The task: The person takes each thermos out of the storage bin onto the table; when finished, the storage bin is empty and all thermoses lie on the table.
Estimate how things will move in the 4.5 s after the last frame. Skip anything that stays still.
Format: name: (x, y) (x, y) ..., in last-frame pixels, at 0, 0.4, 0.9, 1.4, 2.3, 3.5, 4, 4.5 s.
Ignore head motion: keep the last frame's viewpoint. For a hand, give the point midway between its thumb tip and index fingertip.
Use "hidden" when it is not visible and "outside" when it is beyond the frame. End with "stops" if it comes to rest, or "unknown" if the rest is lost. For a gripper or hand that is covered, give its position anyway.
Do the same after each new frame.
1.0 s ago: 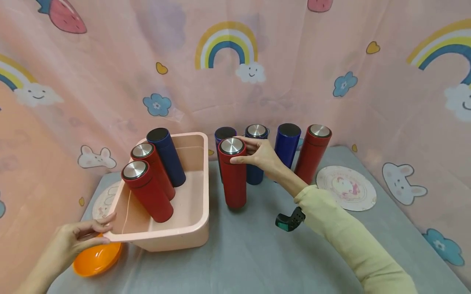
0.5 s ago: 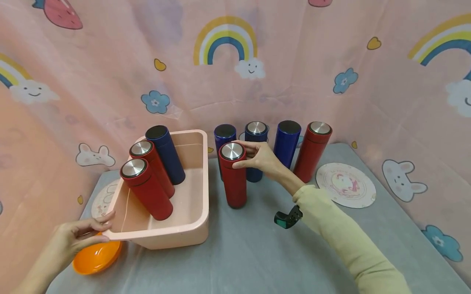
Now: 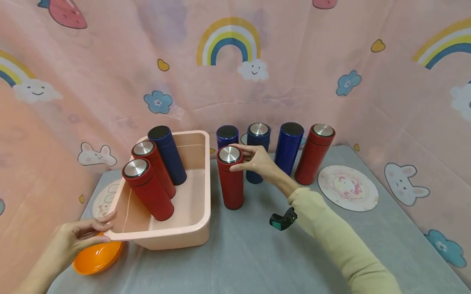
right hand: (238, 156) (237, 155) (238, 156) (241, 155) (269, 154) (196, 170) (163, 167) (154, 164)

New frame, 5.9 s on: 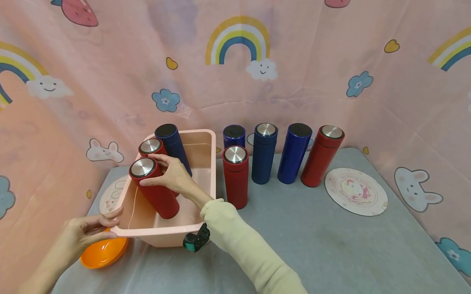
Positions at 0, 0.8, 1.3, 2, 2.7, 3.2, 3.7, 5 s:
red thermos with silver lid: (156, 189) (162, 192) (170, 195) (178, 199) (185, 197) (185, 195) (184, 187) (196, 163)
right hand: (153, 168) (154, 172) (165, 174) (175, 178) (182, 176) (182, 171) (180, 156) (191, 121)

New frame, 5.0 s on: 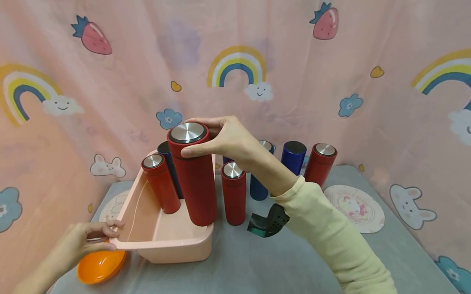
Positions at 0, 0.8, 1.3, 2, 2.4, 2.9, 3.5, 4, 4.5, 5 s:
red thermos with silver lid: (195, 174) (229, 178) (237, 196) (245, 210) (253, 209) (262, 207) (270, 203) (270, 196) (265, 189) (264, 189)
right hand: (191, 136) (233, 139) (240, 165) (249, 187) (259, 187) (269, 185) (277, 181) (277, 175) (272, 170) (271, 168)

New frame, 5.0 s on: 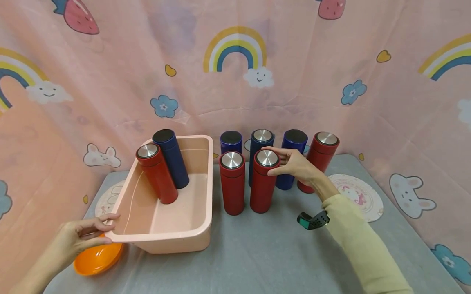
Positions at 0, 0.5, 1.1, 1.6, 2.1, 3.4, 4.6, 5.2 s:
right hand: (271, 159) (273, 159) (287, 159) (303, 166) (290, 183) (180, 159) (163, 148) (160, 153)

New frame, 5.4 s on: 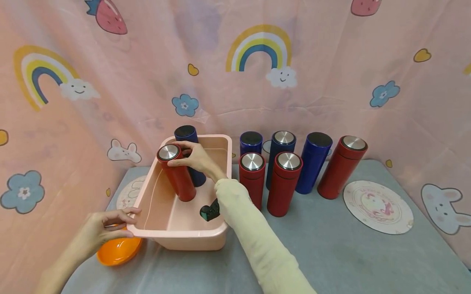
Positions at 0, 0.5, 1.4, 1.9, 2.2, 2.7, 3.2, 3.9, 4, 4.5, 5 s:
red thermos with silver lid: (177, 173) (179, 174) (189, 181) (196, 187) (201, 192) (204, 195) (202, 194) (203, 178) (204, 175) (217, 168) (253, 173)
right hand: (179, 152) (180, 155) (189, 156) (197, 161) (201, 166) (207, 169) (204, 164) (208, 142) (209, 138) (225, 127) (263, 133)

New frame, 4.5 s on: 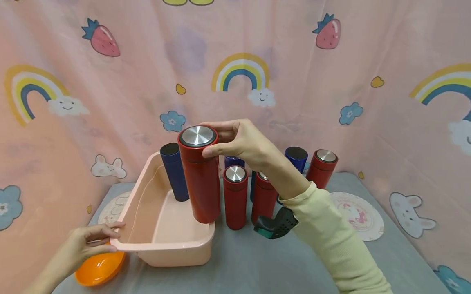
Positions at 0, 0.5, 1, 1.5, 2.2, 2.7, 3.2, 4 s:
red thermos with silver lid: (202, 174) (234, 178) (245, 195) (252, 213) (265, 217) (277, 216) (288, 213) (296, 202)
right hand: (209, 138) (243, 143) (254, 168) (262, 189) (275, 195) (286, 193) (298, 191) (311, 180)

